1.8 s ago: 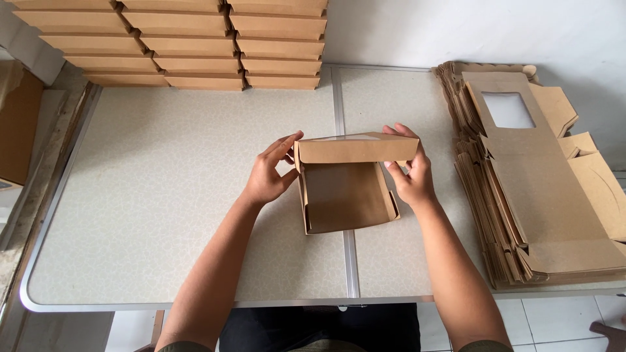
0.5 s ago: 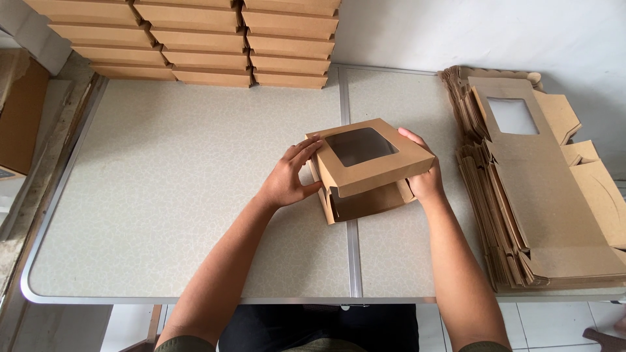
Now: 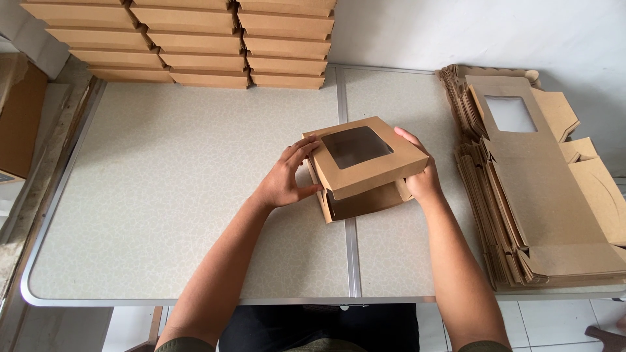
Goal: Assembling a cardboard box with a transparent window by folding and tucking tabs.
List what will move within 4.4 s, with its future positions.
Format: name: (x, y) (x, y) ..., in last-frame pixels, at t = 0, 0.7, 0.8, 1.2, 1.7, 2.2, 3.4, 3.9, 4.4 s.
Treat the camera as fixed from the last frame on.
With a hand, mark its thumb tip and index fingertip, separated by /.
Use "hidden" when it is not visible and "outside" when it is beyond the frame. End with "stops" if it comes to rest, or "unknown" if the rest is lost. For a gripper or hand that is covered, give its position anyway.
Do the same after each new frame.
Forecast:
brown cardboard box with clear window: (363, 166) (361, 166) (360, 166) (355, 165) (341, 160) (342, 159) (341, 152) (339, 144) (336, 140)
left hand: (323, 189)/(320, 142) (331, 206)/(324, 152) (332, 203)/(322, 154) (319, 189)/(316, 154) (289, 177)/(305, 137) (294, 176)/(307, 139) (304, 194)/(304, 137) (305, 187)/(303, 133) (307, 187)/(301, 131)
right hand: (403, 152)/(399, 129) (400, 153)/(396, 128) (400, 155)/(395, 128) (399, 168)/(392, 133) (385, 184)/(378, 144) (385, 185)/(376, 148) (372, 199)/(375, 147) (379, 173)/(388, 149) (379, 167)/(387, 151)

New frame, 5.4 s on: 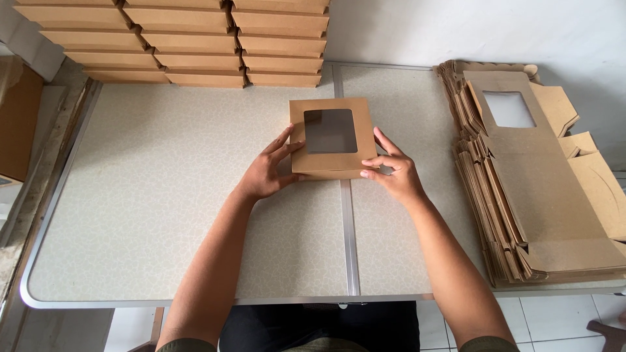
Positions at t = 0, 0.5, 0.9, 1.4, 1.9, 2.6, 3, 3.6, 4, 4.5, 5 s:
brown cardboard box with clear window: (332, 139) (334, 145) (331, 152) (319, 158) (328, 163) (334, 160) (350, 163) (351, 162) (347, 164) (324, 151) (351, 157)
left hand: (305, 179)/(305, 144) (286, 163)/(298, 142) (282, 167)/(295, 147) (293, 152)/(288, 142) (290, 159)/(271, 118) (305, 152)/(281, 113) (312, 171)/(294, 131) (307, 168)/(287, 128) (295, 194)/(280, 137) (246, 161)/(242, 137) (277, 152)/(283, 125)
right hand: (362, 174)/(364, 164) (342, 197)/(346, 187) (341, 206)/(348, 159) (332, 201)/(342, 171) (370, 160)/(371, 153) (378, 165)/(390, 174) (405, 169)/(412, 149) (407, 171)/(405, 133) (398, 190)/(403, 145) (374, 183)/(400, 134) (397, 160)/(401, 131)

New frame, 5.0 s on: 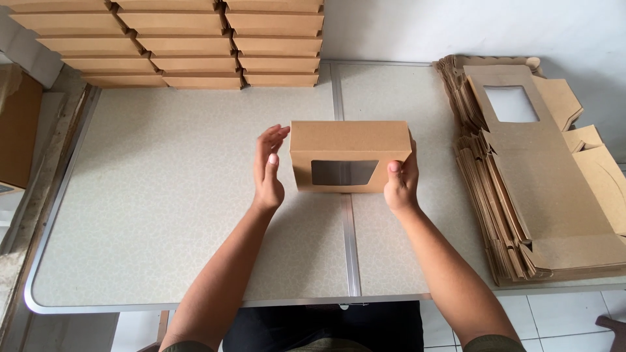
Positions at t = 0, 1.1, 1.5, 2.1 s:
brown cardboard box with clear window: (348, 156) (328, 164) (323, 171) (247, 198)
left hand: (272, 154)/(279, 126) (274, 151)/(275, 121) (261, 182)/(256, 140) (209, 164)/(215, 169)
right hand: (395, 158)/(398, 129) (370, 164)/(374, 155) (367, 185)/(372, 163) (316, 213)/(322, 169)

